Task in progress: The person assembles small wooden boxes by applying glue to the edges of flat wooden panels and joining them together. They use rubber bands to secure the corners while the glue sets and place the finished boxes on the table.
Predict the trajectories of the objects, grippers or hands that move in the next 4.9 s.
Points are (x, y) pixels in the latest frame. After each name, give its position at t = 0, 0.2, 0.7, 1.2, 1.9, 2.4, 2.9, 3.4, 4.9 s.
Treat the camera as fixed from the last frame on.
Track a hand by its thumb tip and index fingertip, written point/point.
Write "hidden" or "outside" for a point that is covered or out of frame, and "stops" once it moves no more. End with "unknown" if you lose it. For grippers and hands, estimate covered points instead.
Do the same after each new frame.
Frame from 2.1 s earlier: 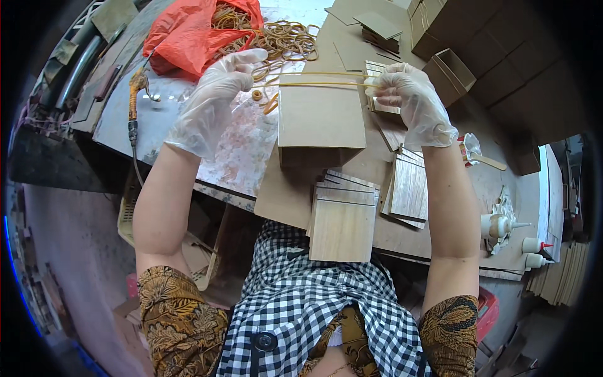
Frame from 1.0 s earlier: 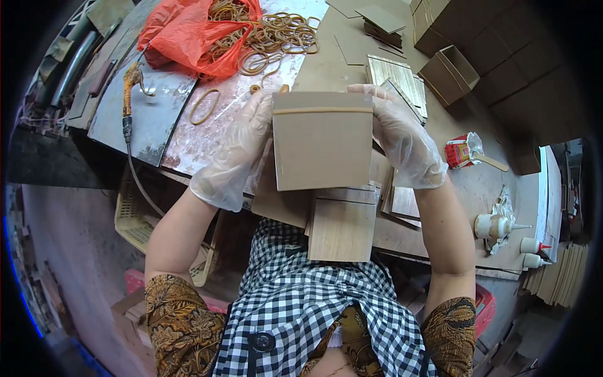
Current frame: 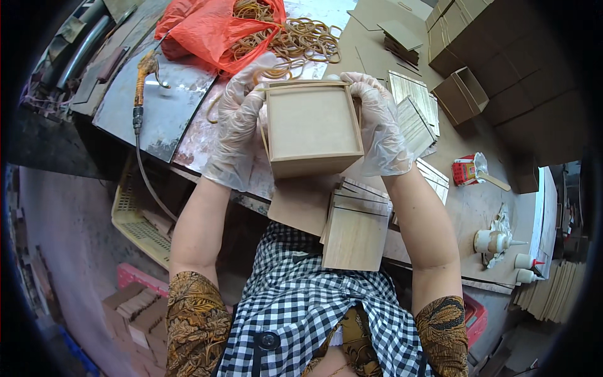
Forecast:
left hand: (268, 84)/(267, 62) (259, 87)/(269, 77) (259, 86)/(276, 74) (255, 81)/(277, 71) (270, 78)/(283, 49) (258, 74)/(286, 58) (260, 84)/(292, 81) (213, 109)/(235, 80) (267, 75)/(292, 60)
right hand: (347, 86)/(341, 75) (345, 84)/(337, 75) (349, 85)/(341, 75) (346, 87)/(346, 77) (367, 69)/(333, 55) (365, 65)/(329, 56) (394, 93)/(345, 89) (389, 59)/(351, 60) (372, 89)/(356, 75)

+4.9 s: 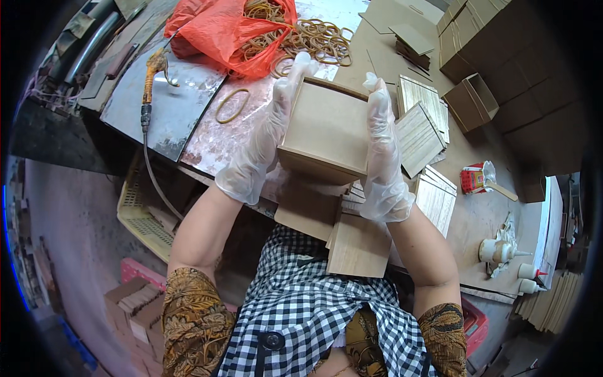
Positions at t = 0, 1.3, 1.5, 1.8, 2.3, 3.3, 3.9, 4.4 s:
small open wooden box: (327, 130) (330, 130) (329, 130) (331, 130) (329, 131) (330, 131) (339, 129) (343, 147)
left hand: (279, 78)/(304, 62) (299, 169)/(325, 61) (303, 169)/(322, 59) (302, 175)/(317, 61) (289, 67)/(313, 54) (237, 85)/(272, 71) (302, 165)/(304, 114) (279, 108)/(303, 94)
right hand: (385, 96)/(369, 80) (347, 177)/(359, 78) (349, 171)/(356, 80) (351, 168)/(361, 78) (350, 171)/(359, 81) (385, 138)/(392, 97) (402, 113)/(361, 114) (400, 128)/(397, 107)

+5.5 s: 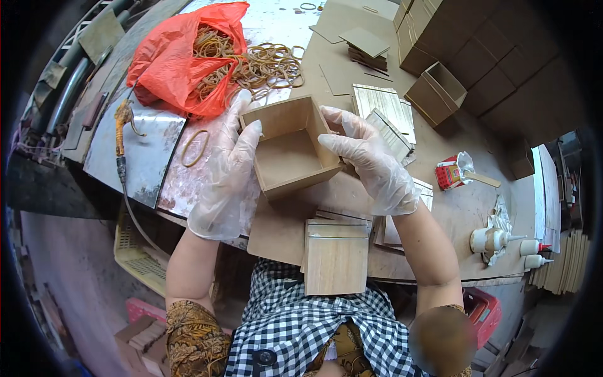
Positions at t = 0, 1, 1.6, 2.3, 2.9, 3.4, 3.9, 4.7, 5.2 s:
left hand: (257, 122)/(248, 96) (281, 207)/(278, 137) (278, 196)/(277, 135) (278, 193)/(276, 131) (261, 206)/(261, 111) (263, 202)/(246, 101) (259, 201)/(239, 106) (259, 207)/(248, 116) (259, 209)/(248, 112)
right hand: (323, 137)/(316, 114) (344, 186)/(312, 96) (343, 185)/(307, 115) (334, 177)/(307, 124) (334, 198)/(309, 99) (339, 199)/(325, 96) (326, 199)/(314, 98) (326, 199)/(316, 106) (327, 201)/(312, 107)

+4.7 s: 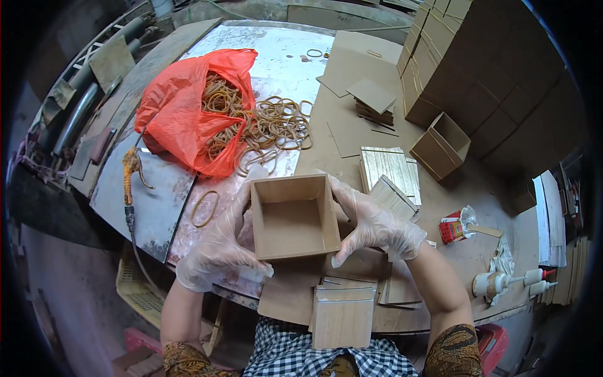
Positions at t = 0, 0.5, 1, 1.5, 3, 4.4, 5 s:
small open wooden box: (295, 217) (294, 217) (298, 216) (300, 214) (292, 250) stops
tan rubber band: hidden hidden hidden hidden (272, 209) (273, 228) (296, 196)
left hand: (270, 278)/(258, 183) (270, 278)/(258, 179) (276, 277)/(265, 176) (231, 272)/(224, 165) (250, 201)/(263, 191) (244, 214)/(263, 225) (186, 172)/(135, 137)
right hand: (333, 267)/(324, 172) (335, 270)/(321, 174) (344, 273)/(321, 176) (352, 269)/(336, 163) (281, 224)/(301, 221) (286, 229)/(301, 227) (346, 180)/(354, 155)

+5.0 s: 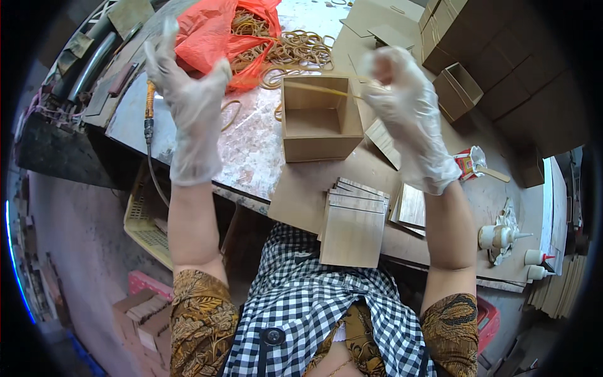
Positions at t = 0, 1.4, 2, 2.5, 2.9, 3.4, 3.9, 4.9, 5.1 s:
left hand: (221, 62)/(180, 29) (287, 90)/(286, 69) (283, 96)/(288, 79) (256, 85)/(287, 64) (218, 87)/(246, 59) (270, 91)/(294, 74) (250, 122)/(262, 79) (309, 165)/(282, 82) (306, 166)/(282, 84)
right hand: (366, 78)/(374, 61) (358, 84)/(354, 82) (357, 89)/(352, 82) (367, 80)/(360, 76) (390, 66)/(365, 65) (364, 80)/(351, 69) (390, 119)/(383, 65) (346, 176)/(348, 93) (346, 172)/(348, 92)

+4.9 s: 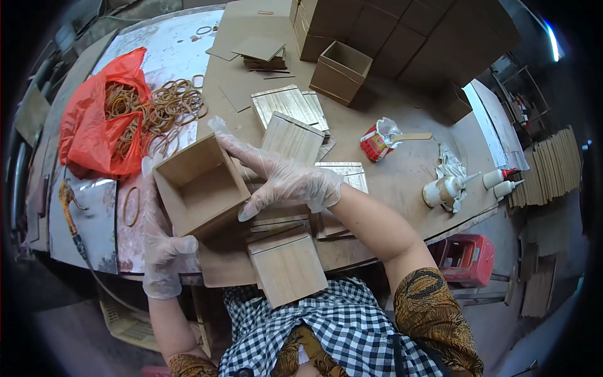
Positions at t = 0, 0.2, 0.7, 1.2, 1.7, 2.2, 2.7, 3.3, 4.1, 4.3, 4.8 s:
small open wooden box: (202, 187) (202, 187) (189, 170) (285, 155) (476, 108) (442, 87) (435, 94) stops
left hand: (202, 244)/(155, 160) (202, 243)/(157, 161) (203, 249)/(152, 164) (179, 250)/(147, 209) (394, 249)/(413, 217) (393, 260)/(412, 219) (390, 259)/(411, 223) (387, 259)/(412, 225) (390, 248)/(413, 224) (389, 242)/(414, 224) (392, 239)/(411, 228)
right hand: (248, 226)/(221, 137) (246, 223)/(221, 136) (207, 212)/(193, 183) (318, 164)/(311, 156) (487, 124)/(484, 115) (451, 98)/(450, 91) (438, 99)/(433, 90) (444, 102)/(438, 95) (445, 100)/(439, 91) (446, 100)/(440, 92) (450, 96)/(452, 100)

